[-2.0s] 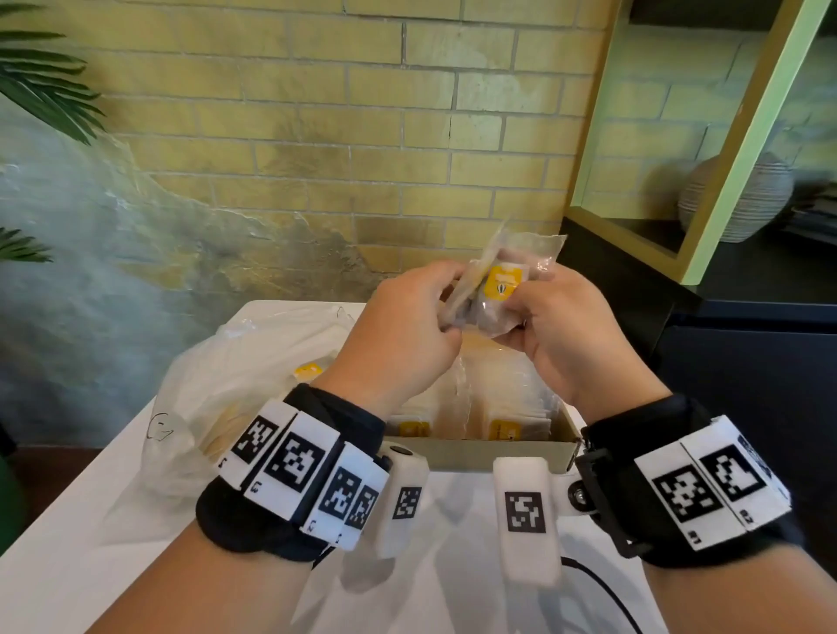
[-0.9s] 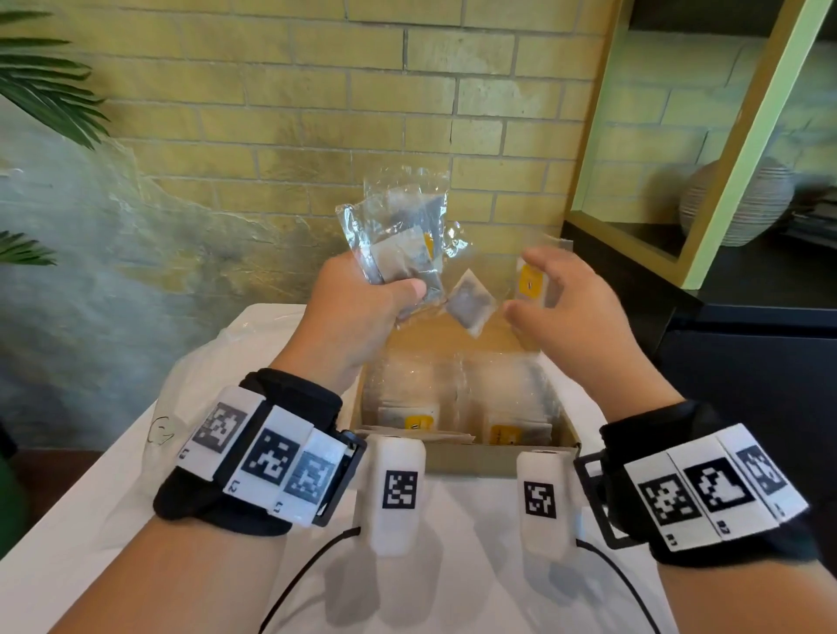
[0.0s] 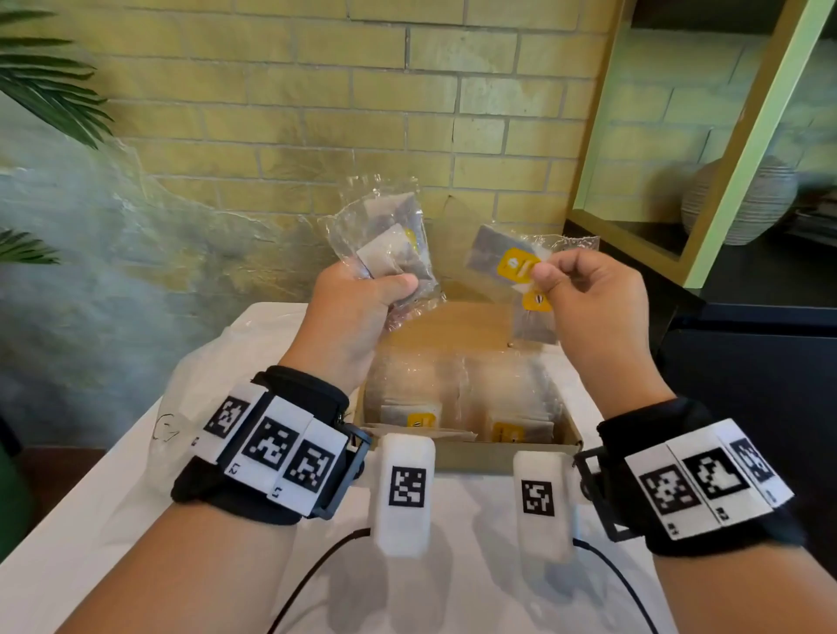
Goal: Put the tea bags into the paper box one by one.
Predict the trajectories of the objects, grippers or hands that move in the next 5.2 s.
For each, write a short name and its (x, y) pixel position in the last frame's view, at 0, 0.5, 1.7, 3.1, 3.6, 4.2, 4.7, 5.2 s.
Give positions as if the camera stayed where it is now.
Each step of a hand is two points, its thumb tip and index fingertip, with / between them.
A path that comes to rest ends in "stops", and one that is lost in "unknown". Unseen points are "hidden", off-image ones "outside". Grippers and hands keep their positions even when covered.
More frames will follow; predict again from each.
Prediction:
bunch of wrapped tea bags: (386, 246) (448, 243) (494, 283) (447, 328) (444, 333) (444, 317) (448, 314) (464, 295)
wrapped tea bag with yellow tag: (536, 303) (529, 292) hidden (504, 284) (506, 301) (491, 324) (498, 330) (501, 324)
left hand: (418, 282)/(427, 262) (461, 280)/(465, 265) (469, 296)/(456, 294) (466, 310)/(444, 248) (460, 289)/(433, 305) (466, 266)/(466, 286) (465, 272)/(421, 287) (481, 267)/(444, 260)
right hand: (536, 259)/(532, 268) (528, 241)/(533, 273) (554, 225)/(505, 260) (511, 264)/(482, 275) (493, 273)/(486, 284) (460, 305)/(460, 310) (474, 286)/(477, 325) (473, 286)/(471, 310)

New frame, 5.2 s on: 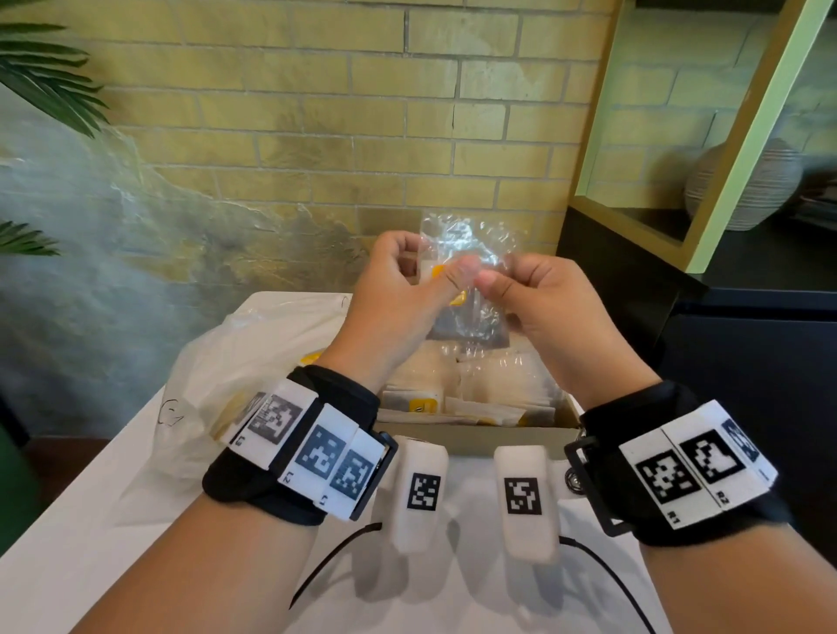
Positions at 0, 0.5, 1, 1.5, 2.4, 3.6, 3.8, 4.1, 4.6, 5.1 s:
bunch of wrapped tea bags: (464, 281) (401, 255) (411, 264) (418, 276) (429, 321) (408, 351) stops
wrapped tea bag with yellow tag: (501, 310) (503, 304) (541, 411) (524, 395) (494, 368) (525, 417) (523, 417) (522, 419) (515, 419) (509, 419)
wrapped tea bag with yellow tag: (484, 412) (484, 412) (484, 412) (484, 412) hidden hidden hidden hidden (500, 416) (529, 390)
left hand: (481, 252)/(444, 246) (426, 258)/(419, 246) (431, 274)/(428, 269) (435, 292)/(434, 286) (438, 350)/(433, 348) (405, 375)/(397, 375) (399, 372)/(393, 370) (402, 379)/(398, 377) (399, 381)/(398, 377) (397, 376)/(396, 346)
right hand: (473, 272)/(471, 296) (506, 320)/(537, 190) (528, 376)/(495, 386) (525, 411)/(495, 414) (518, 355)/(518, 366) (515, 404)/(504, 409) (515, 403)/(503, 403) (507, 401)/(495, 409) (498, 412)/(480, 417) (535, 355)/(521, 368)

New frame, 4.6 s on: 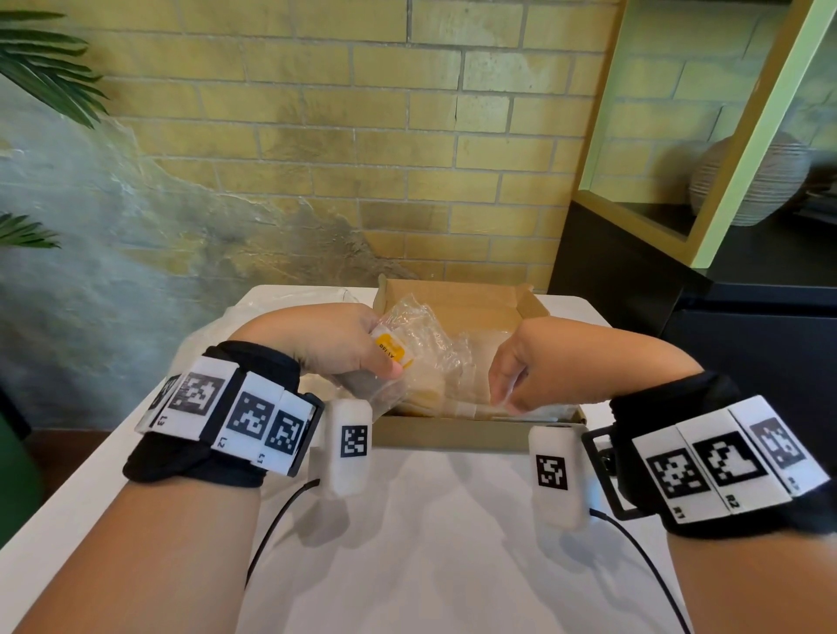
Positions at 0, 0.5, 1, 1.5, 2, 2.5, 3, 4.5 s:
bunch of wrapped tea bags: (411, 344) (407, 340) (404, 331) (427, 357) (434, 317) (423, 373) (422, 396) hidden
wrapped tea bag with yellow tag: (504, 408) (532, 382) (520, 403) (519, 410) stops
wrapped tea bag with yellow tag: hidden hidden hidden hidden hidden (521, 277) (516, 288) (455, 332)
left hand: (402, 373)/(400, 368) (399, 367)/(398, 337) (403, 351)/(403, 346) (438, 366)/(432, 374) (450, 340)/(463, 308) (444, 368)/(465, 365) (434, 388)/(457, 376) (444, 328)/(438, 340)
right hand: (501, 404)/(483, 408) (539, 347)/(524, 360) (520, 384)/(497, 378) (517, 386)/(511, 384) (476, 297)/(485, 310) (560, 237)/(556, 247) (538, 250)/(541, 259) (473, 311)/(477, 316)

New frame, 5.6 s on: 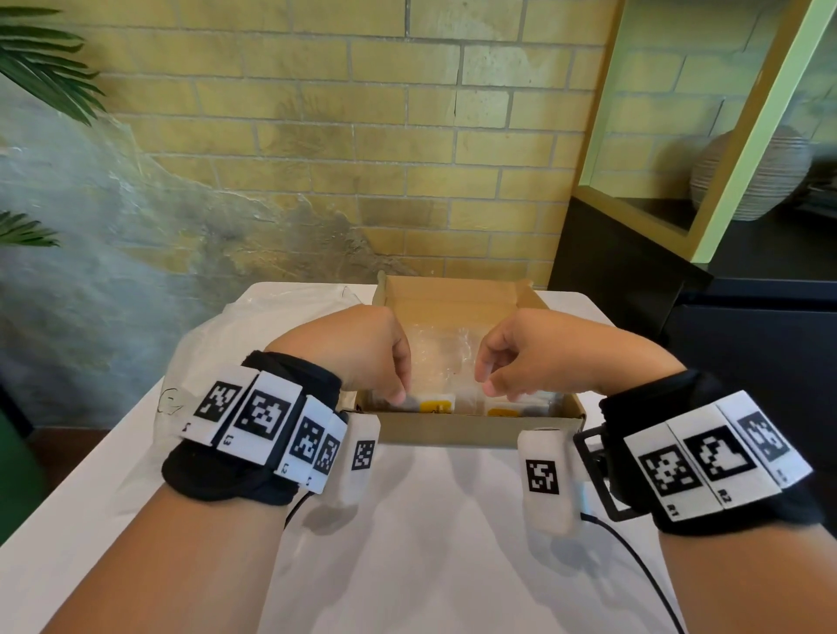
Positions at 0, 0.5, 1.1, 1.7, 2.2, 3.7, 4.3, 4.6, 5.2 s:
left hand: (409, 396)/(413, 395) (394, 387)/(405, 387) (446, 402)/(394, 411) (441, 378)/(424, 396) (405, 385)/(425, 379) (402, 380)/(425, 333) (430, 368)/(411, 368) (419, 384)/(414, 379) (399, 407)/(417, 321)
right hand: (474, 386)/(472, 383) (477, 385)/(468, 393) (478, 413)/(488, 419) (505, 384)/(520, 403) (530, 403)/(512, 388) (525, 399)/(507, 402) (526, 409)/(509, 418) stops

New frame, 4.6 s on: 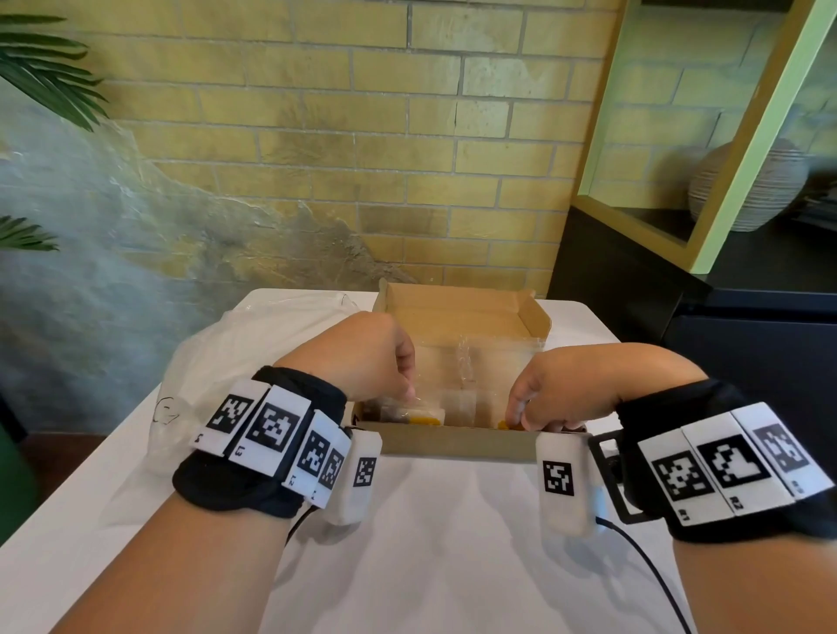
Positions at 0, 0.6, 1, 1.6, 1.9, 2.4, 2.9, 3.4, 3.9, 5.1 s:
wrapped tea bag with yellow tag: hidden hidden hidden hidden hidden (397, 289) (468, 268) (474, 268) (483, 271) (481, 269)
wrapped tea bag with TEA label: hidden hidden hidden hidden hidden hidden hidden hidden (332, 307) (460, 295)
left hand: (417, 394)/(413, 388) (398, 417)/(416, 330) (393, 393)/(402, 328) (319, 376)/(309, 368) (281, 390)/(296, 337) (376, 293)/(372, 226) (361, 295)/(357, 302) (343, 363)/(337, 380) (317, 318)/(335, 307) (445, 282)/(436, 253)
right hand: (530, 423)/(505, 431) (524, 424)/(503, 428) (525, 421)/(513, 425) (489, 357)/(473, 362) (473, 360)/(458, 361) (411, 357)/(415, 266) (483, 277)/(472, 277) (487, 275)/(470, 267) (504, 280)/(493, 218) (485, 273)/(470, 252)

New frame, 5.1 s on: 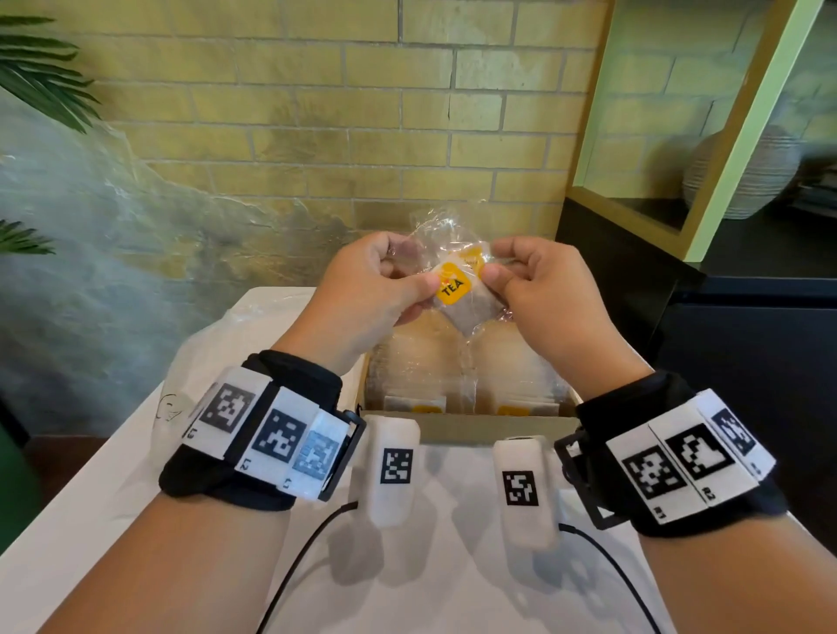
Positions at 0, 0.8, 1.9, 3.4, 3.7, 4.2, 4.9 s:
wrapped tea bag with yellow tag: (476, 261) (474, 323) (519, 405) (527, 406) (528, 404) (520, 407) (520, 407)
wrapped tea bag with TEA label: (455, 288) (448, 328) (418, 402) stops
left hand: (441, 275)/(431, 246) (435, 291)/(433, 294) (437, 364)/(441, 359) (414, 383)/(403, 393) (402, 370)/(399, 382) (326, 357)/(318, 359) (331, 384)/(298, 379)
right hand: (480, 265)/(465, 245) (479, 301)/(458, 301) (525, 397)/(512, 391) (535, 397)/(530, 399) (536, 389)/(517, 380) (464, 399)/(462, 329) (499, 385)/(483, 400)

